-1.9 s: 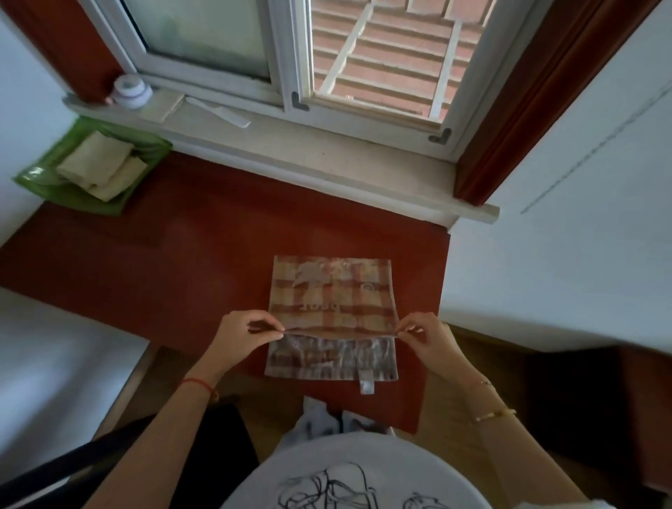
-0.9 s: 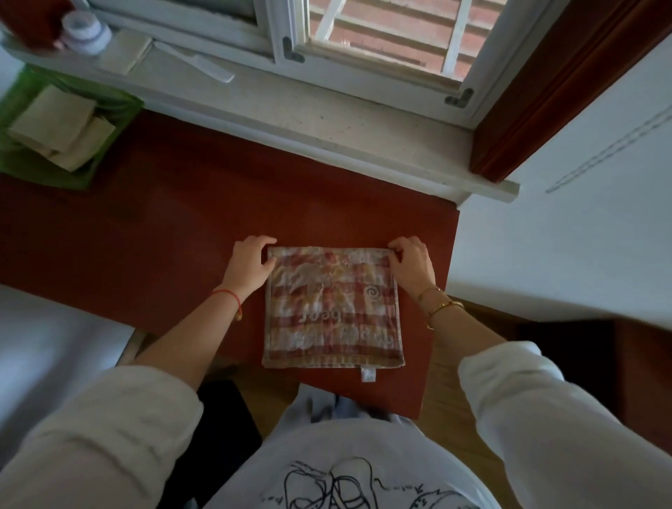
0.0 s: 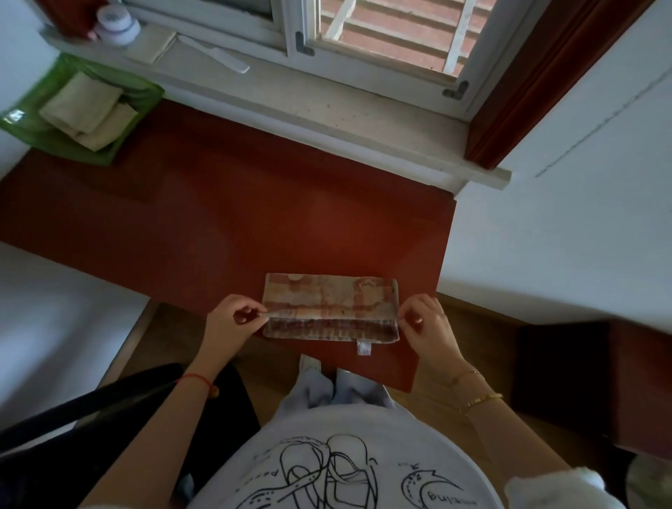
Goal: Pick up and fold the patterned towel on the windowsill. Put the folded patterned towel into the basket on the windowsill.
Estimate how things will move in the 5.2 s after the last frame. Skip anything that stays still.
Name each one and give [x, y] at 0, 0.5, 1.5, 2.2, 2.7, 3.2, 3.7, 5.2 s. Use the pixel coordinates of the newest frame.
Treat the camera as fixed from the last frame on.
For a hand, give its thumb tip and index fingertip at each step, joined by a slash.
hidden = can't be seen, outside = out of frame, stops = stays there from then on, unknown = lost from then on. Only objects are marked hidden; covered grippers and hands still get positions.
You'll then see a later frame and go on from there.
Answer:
orange plaid patterned towel: [331, 306] [330, 312] [324, 304] [311, 260] [338, 282] [340, 300] [340, 303] outside
left hand: [265, 318]/[264, 315] [266, 335]/[260, 329] [271, 299]/[257, 293] [267, 243]/[274, 222] [313, 244]/[312, 228] [318, 330]/[325, 307] [313, 284]/[312, 263] outside
right hand: [401, 320]/[400, 318] [379, 314]/[379, 308] [285, 254]/[284, 251] [356, 223]/[358, 215] [366, 233]/[367, 228] [374, 318]/[371, 313] [365, 273]/[365, 260] outside

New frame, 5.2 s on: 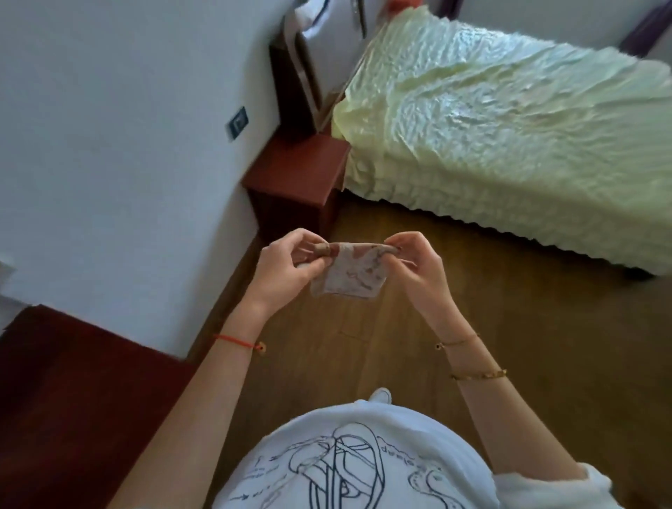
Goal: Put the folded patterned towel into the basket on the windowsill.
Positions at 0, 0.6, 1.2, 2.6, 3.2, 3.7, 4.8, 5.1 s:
orange plaid patterned towel: [352, 270] [635, 258] outside outside outside outside outside outside
left hand: [328, 261]/[325, 249] [612, 240]/[613, 231] outside outside outside outside outside outside
right hand: [384, 257]/[389, 246] [666, 272]/outside outside outside outside outside outside outside

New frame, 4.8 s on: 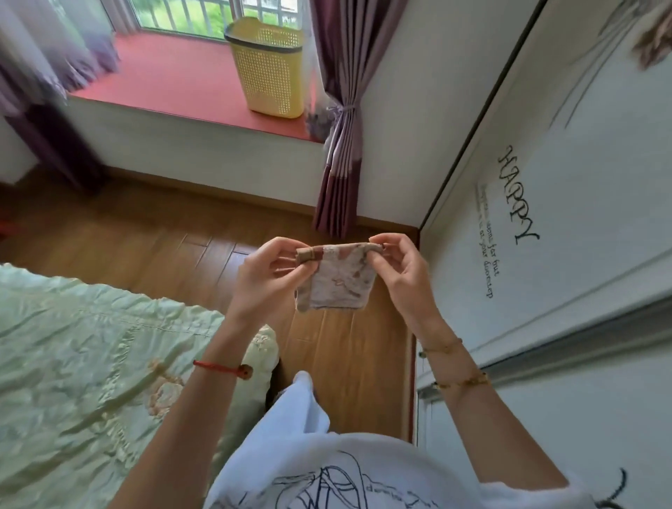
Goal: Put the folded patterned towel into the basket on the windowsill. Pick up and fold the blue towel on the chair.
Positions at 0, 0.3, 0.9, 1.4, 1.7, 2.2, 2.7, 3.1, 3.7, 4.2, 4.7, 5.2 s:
orange plaid patterned towel: [337, 276] [302, 175] [244, 63] outside outside [274, 41] [282, 84] [285, 92] [283, 90] [283, 90] hidden hidden
left hand: [311, 266]/[308, 254] [283, 172]/[281, 163] [230, 58]/[228, 56] outside outside [271, 37]/[270, 44] [280, 82]/[276, 84] [278, 89]/[277, 93] [265, 56]/[266, 63] [245, 6]/[251, 13] [241, 16]/[249, 23] [275, 60]/[285, 72]
right hand: [370, 255]/[371, 245] [327, 164]/[330, 156] [264, 60]/[266, 56] outside outside [287, 37]/[292, 39] [293, 82]/[293, 78] [295, 89]/[297, 93] [286, 62]/[287, 70] [278, 23]/[276, 25] [258, 43]/[262, 48] [256, 97]/[267, 105]

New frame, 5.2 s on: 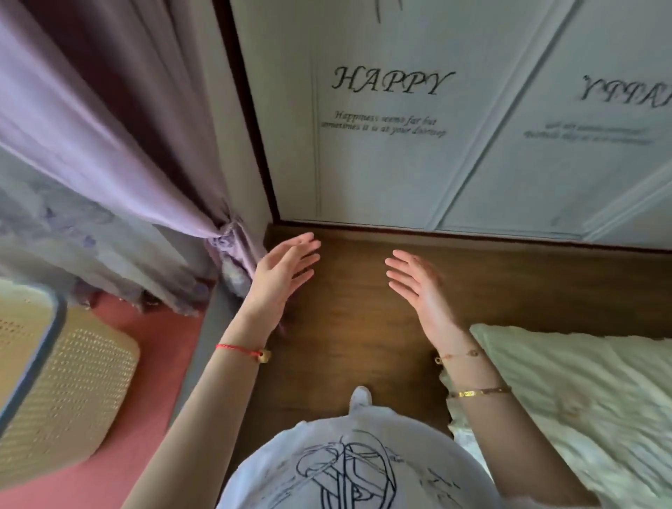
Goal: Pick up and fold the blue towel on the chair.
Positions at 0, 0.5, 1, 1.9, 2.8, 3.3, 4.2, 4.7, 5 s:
left hand: [305, 243]/[313, 235] [474, 162]/[478, 164] [599, 91]/[605, 93] outside outside outside outside outside unknown
right hand: [407, 257]/[393, 254] [556, 199]/[543, 200] [669, 147]/[653, 145] outside outside outside outside unknown

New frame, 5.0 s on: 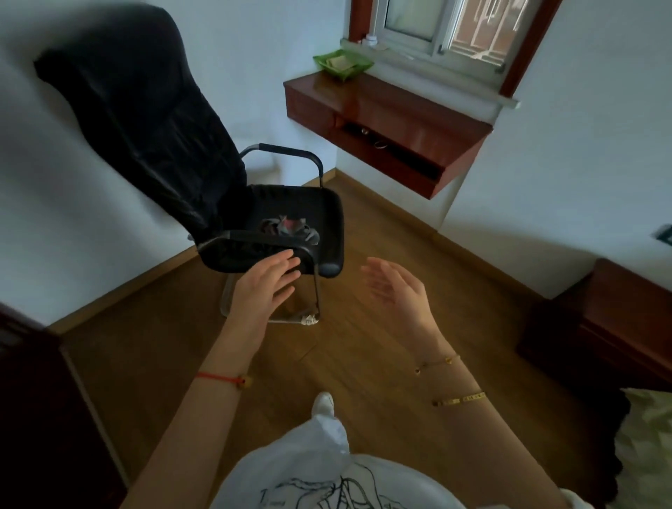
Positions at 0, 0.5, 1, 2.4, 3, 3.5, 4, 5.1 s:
blue and pink polka-dot towel: [291, 229] [291, 229] [291, 229] [308, 195] [352, 117] [402, 53] [435, 39] [433, 100]
left hand: [286, 263]/[292, 252] [287, 162]/[293, 155] [290, 169]/[288, 169] [297, 190]/[298, 188] [328, 103]/[330, 96] [380, 16]/[384, 9] outside [415, 100]/[418, 97]
right hand: [383, 265]/[366, 262] [358, 171]/[350, 174] [333, 169]/[330, 174] [318, 177]/[317, 177] [367, 88]/[365, 91] [437, 15]/[434, 15] outside [452, 106]/[450, 103]

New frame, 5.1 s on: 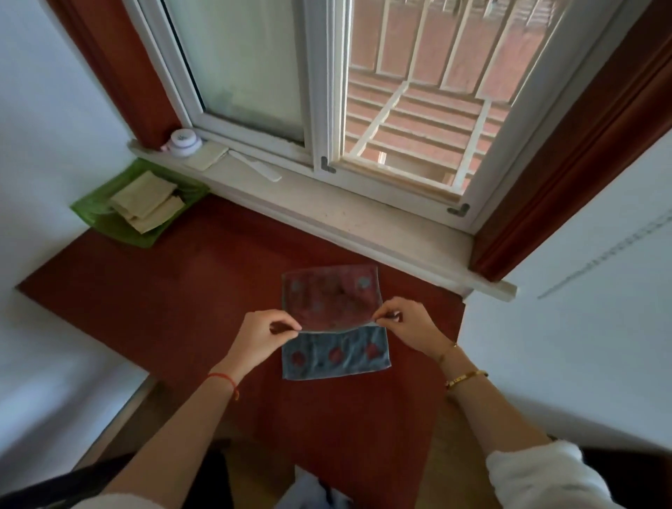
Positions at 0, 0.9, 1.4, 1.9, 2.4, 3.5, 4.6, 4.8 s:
blue and pink polka-dot towel: [334, 321] [334, 319] [334, 321] [335, 340] [335, 346] [323, 329] [329, 390] [331, 388]
left hand: [295, 336]/[299, 332] [286, 282]/[283, 267] [286, 280]/[288, 276] [285, 363]/[286, 357] [286, 383]/[286, 374] [287, 326]/[285, 315] [316, 378]/[318, 370] [311, 414]/[318, 407]
right hand: [379, 324]/[374, 323] [371, 275]/[367, 264] [375, 274]/[370, 269] [394, 347]/[386, 342] [384, 351]/[381, 351] [326, 294]/[321, 286] [368, 368]/[358, 364] [371, 408]/[357, 402]

